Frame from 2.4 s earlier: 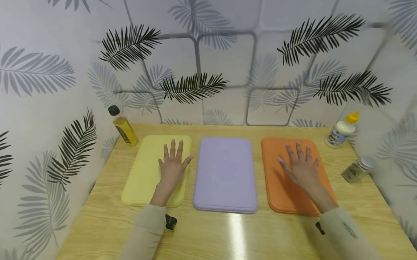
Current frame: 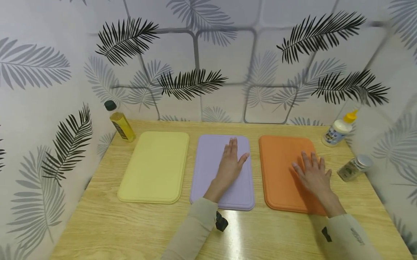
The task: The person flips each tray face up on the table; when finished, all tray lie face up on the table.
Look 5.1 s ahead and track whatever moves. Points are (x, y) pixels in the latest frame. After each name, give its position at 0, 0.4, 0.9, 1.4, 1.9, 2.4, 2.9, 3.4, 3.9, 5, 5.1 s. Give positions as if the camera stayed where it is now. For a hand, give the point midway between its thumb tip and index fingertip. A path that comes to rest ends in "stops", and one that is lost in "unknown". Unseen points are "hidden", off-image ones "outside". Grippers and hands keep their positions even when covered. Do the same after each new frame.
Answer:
left hand: (240, 145) (250, 148) (264, 158) (271, 163) (272, 164) (272, 166) (270, 174) (269, 180) stops
right hand: (292, 155) (294, 157) (294, 158) (297, 159) (298, 161) (298, 160) (298, 159) (300, 158) (306, 157) (317, 153) (318, 152)

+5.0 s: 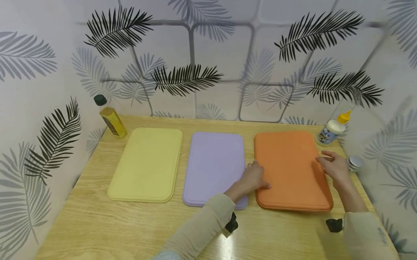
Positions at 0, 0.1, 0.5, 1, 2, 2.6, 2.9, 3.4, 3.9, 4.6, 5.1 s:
orange plastic tray: (291, 170) (291, 169) (291, 167) (291, 167) (291, 167) (291, 165) (292, 163) (289, 156) (287, 154) (285, 153) (283, 153)
left hand: (263, 178) (263, 177) (262, 176) (262, 172) (264, 166) (268, 175) (273, 181) (291, 179) (296, 177) (291, 175) (286, 175)
right hand: (311, 152) (311, 152) (312, 150) (310, 149) (309, 144) (305, 135) (301, 132) (295, 129) (290, 126) (285, 127) (283, 127)

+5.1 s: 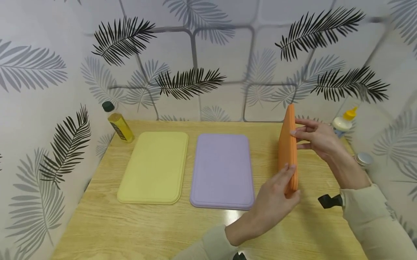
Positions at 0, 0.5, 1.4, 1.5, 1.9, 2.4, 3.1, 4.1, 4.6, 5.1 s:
orange plastic tray: (288, 152) (287, 152) (285, 163) (283, 163) (283, 164) (287, 172) (291, 177) (296, 176) stops
left hand: (291, 173) (289, 173) (266, 171) (264, 169) (261, 167) (264, 167) (259, 163) (260, 168) (260, 169) (261, 173)
right hand: (287, 126) (285, 126) (293, 162) (294, 164) (294, 170) (297, 173) (311, 174) (319, 169) stops

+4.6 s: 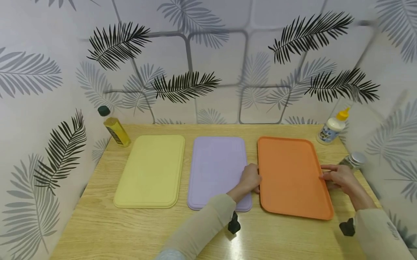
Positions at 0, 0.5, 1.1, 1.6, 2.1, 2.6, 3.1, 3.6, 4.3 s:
left hand: (256, 170) (257, 174) (258, 173) (258, 170) (259, 169) (256, 166) (214, 161) (202, 166) (201, 167)
right hand: (313, 168) (312, 168) (312, 167) (312, 167) (313, 165) (314, 162) (296, 159) (268, 157) (242, 161)

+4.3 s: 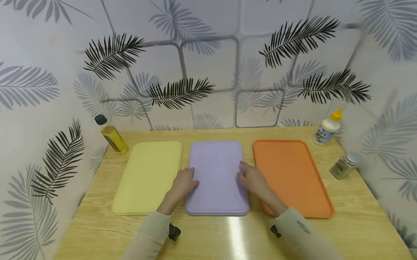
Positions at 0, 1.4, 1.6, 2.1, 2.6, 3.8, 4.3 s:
left hand: (198, 172) (198, 171) (198, 171) (197, 170) (198, 175) (200, 200) (200, 200)
right hand: (239, 164) (239, 165) (243, 165) (242, 160) (241, 159) (241, 155) (240, 150)

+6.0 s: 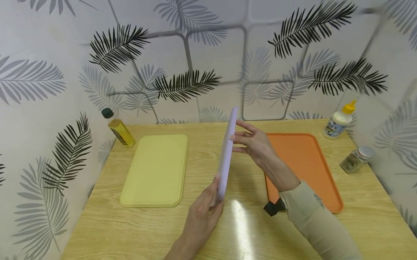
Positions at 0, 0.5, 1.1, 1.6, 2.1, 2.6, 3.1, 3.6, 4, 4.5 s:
lavender plastic tray: (225, 157) (224, 156) (219, 156) (214, 159) (214, 162) (213, 163) (215, 166) (217, 177) (223, 176) (227, 173)
left hand: (221, 186) (221, 183) (213, 182) (203, 179) (196, 176) (193, 175) (190, 171) (190, 168) (195, 170) (199, 167)
right hand: (233, 129) (230, 128) (231, 157) (230, 162) (234, 165) (235, 169) (239, 168) (245, 170) (251, 168) (252, 164)

